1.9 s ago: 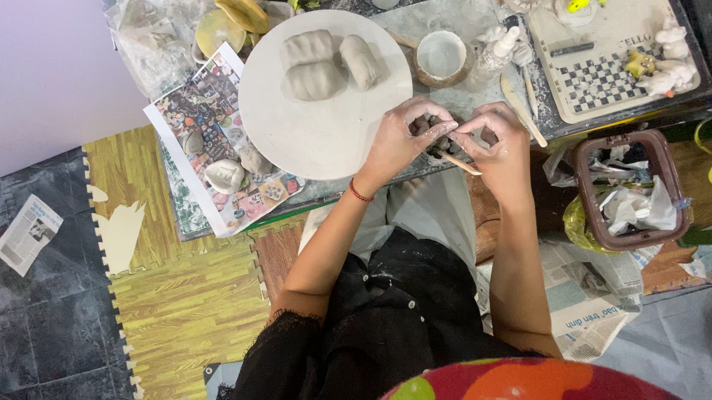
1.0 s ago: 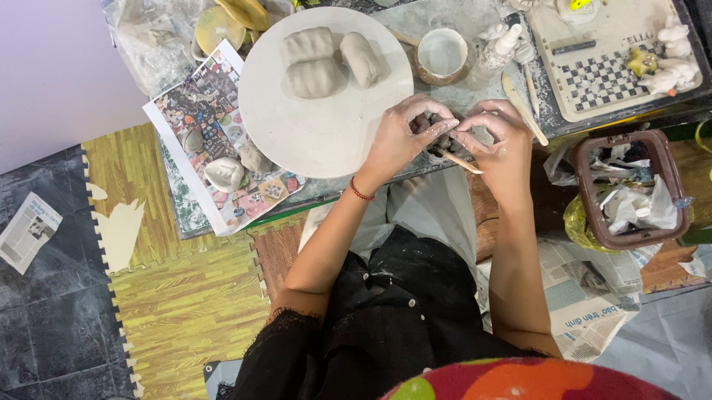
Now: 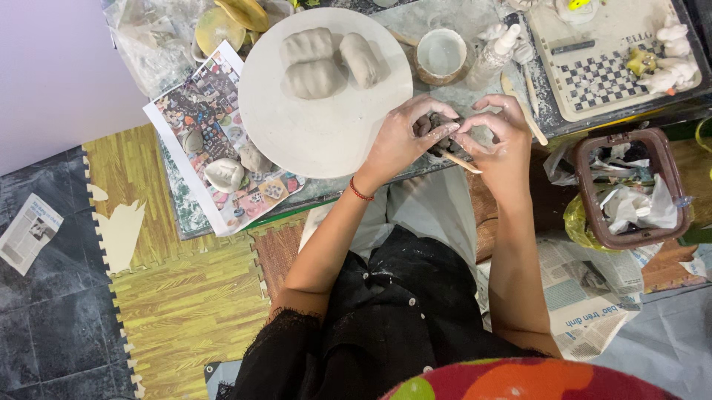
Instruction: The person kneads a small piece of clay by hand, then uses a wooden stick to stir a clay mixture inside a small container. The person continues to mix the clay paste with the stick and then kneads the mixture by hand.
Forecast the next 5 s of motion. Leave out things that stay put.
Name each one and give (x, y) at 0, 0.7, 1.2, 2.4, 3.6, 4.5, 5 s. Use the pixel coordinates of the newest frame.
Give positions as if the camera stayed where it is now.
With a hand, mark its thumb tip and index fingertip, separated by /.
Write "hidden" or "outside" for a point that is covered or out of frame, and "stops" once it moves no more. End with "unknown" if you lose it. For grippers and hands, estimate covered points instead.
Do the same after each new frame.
small piece of clay: (458, 127) (455, 121) (451, 136) (448, 139) (450, 122) (451, 129) (453, 129)
left hand: (450, 130)/(451, 116) (450, 127)/(453, 111) (443, 141)/(441, 134) (446, 142)/(440, 136) (442, 126)/(437, 120) (443, 135)/(441, 125) (447, 136)/(445, 127)
right hand: (456, 139)/(465, 128) (470, 137)/(455, 118) (502, 114)/(449, 133) (474, 138)/(450, 130) (474, 123)/(455, 115) (469, 134)/(454, 128) (469, 136)/(455, 129)

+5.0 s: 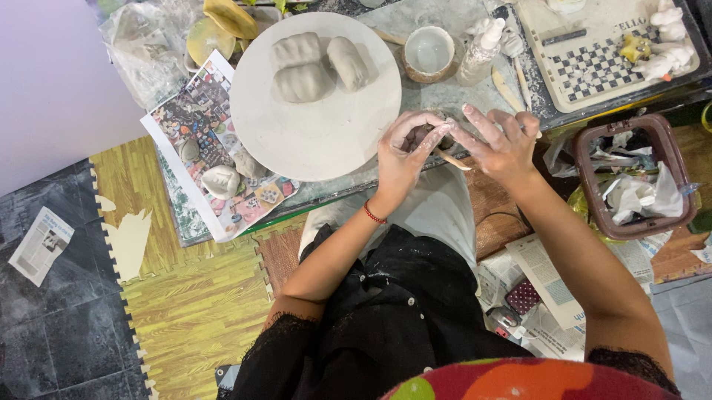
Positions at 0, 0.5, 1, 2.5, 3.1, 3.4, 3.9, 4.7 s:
right hand: (467, 130)/(451, 124) (461, 133)/(451, 129) (464, 141)/(451, 133) (456, 127)/(452, 124) (455, 129)/(452, 127) (456, 128)/(454, 127) (456, 127)/(453, 126) (447, 136)/(471, 119)

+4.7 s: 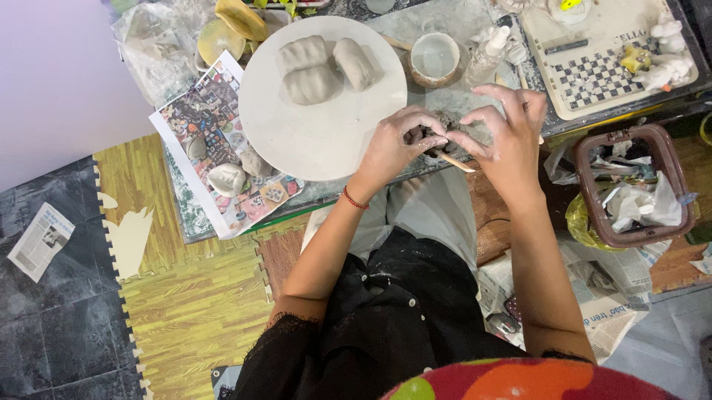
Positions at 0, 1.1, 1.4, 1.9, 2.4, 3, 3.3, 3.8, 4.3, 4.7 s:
left hand: (441, 142)/(440, 130) (443, 149)/(440, 137) (441, 142)/(439, 134) (443, 144)/(441, 134) (434, 126)/(432, 118) (444, 138)/(433, 132) (438, 129)/(442, 121) (434, 144)/(430, 121) (435, 144)/(430, 115) (438, 147)/(432, 108)
right hand: (448, 137)/(471, 121) (447, 138)/(458, 124) (445, 139)/(453, 127) (449, 139)/(451, 129) (448, 131)/(454, 123) (447, 139)/(453, 130) (453, 131)/(453, 126) (454, 133)/(456, 125) stops

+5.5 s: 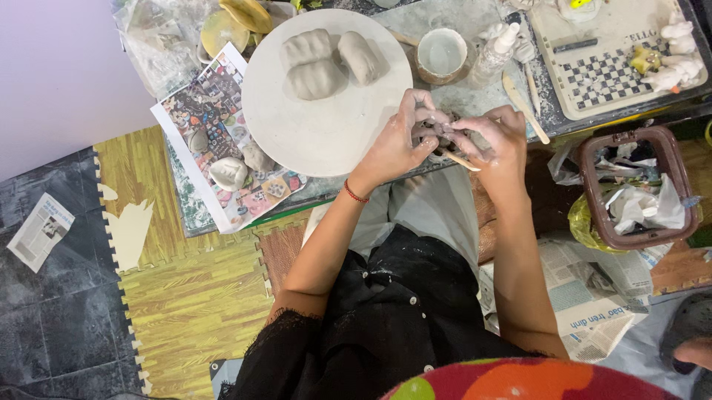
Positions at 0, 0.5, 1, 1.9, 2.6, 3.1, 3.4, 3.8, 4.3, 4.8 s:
left hand: (434, 136)/(431, 106) (435, 134)/(431, 105) (434, 133)/(429, 106) (439, 124)/(434, 101) (435, 122)/(434, 104) (433, 127)/(439, 102) stops
right hand: (451, 139)/(456, 122) (452, 138)/(455, 120) (450, 134)/(458, 123) (456, 132)/(468, 112) (460, 127)/(478, 118) (456, 129)/(472, 121) (460, 126)/(473, 116) (450, 130)/(479, 114) (459, 124)/(464, 101) (465, 131)/(466, 85)

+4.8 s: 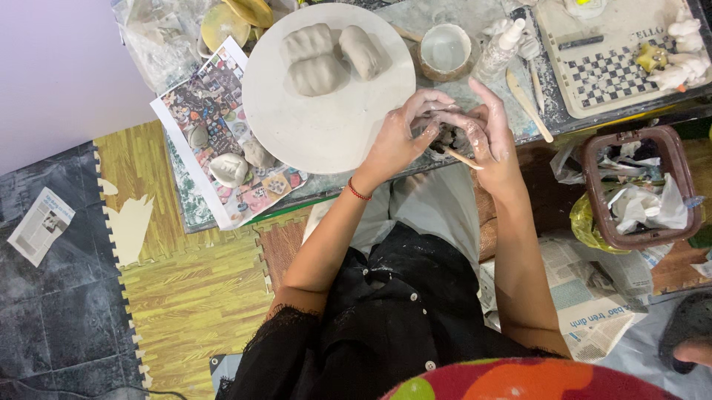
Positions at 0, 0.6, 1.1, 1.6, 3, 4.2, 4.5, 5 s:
wooden stirring stick: (463, 159) (463, 159) (463, 159) (463, 159) (489, 215) (481, 229) (479, 245) (510, 288)
small cup of clay paste: (446, 134) (446, 134) (446, 134) (446, 134) (443, 215) (440, 241) (446, 262) (444, 253)
left hand: (438, 128)/(448, 99) (447, 133)/(452, 98) (446, 134)/(450, 114) (436, 132)/(446, 112) (452, 256)/(432, 178) (452, 279)/(429, 212) (447, 305)/(450, 223) (451, 293)/(436, 216)
right hand: (471, 130)/(474, 83) (463, 120)/(463, 93) (484, 108)/(473, 92) (527, 141)/(487, 143) (518, 212)/(513, 214) (605, 239)/(562, 271) (611, 219)/(569, 263) (534, 356)/(532, 350)

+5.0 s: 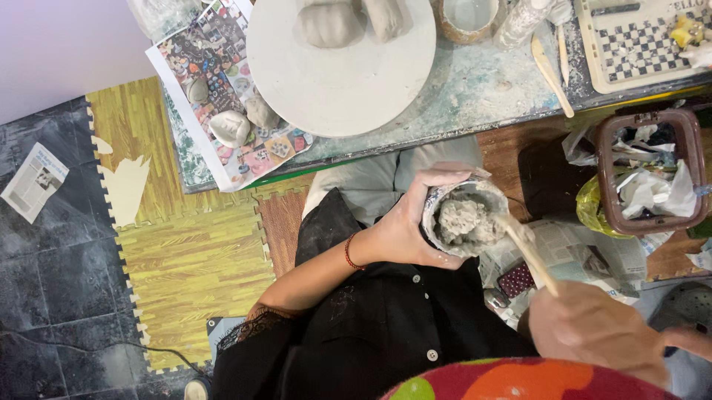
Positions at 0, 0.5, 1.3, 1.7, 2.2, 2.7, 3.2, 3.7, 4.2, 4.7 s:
wooden stirring stick: (531, 257) (511, 218) (511, 237) (483, 215) (501, 200) (519, 222) (494, 206) (501, 203) (470, 224) (499, 217)
small cup of clay paste: (465, 218) (472, 212) (473, 209) (463, 200) (481, 210) (493, 217) (464, 202) (460, 200) (456, 203) (468, 208)
left hand: (466, 260)/(461, 178) (474, 259)/(460, 176) (481, 256)/(457, 179) (472, 239)/(450, 171) (489, 252)/(466, 179) (490, 258)/(494, 174) (477, 236)/(462, 168) (470, 236)/(456, 165) (467, 245)/(450, 167) (484, 252)/(461, 168)
right hand: (551, 323)/(546, 319) (670, 290)/(584, 299) (661, 379)/(578, 330) (631, 304)/(551, 296) (652, 252)/(579, 268) (658, 358)/(586, 317) (624, 242)/(574, 241) (636, 203)/(585, 233) (579, 318)/(528, 307) (665, 239)/(588, 261)

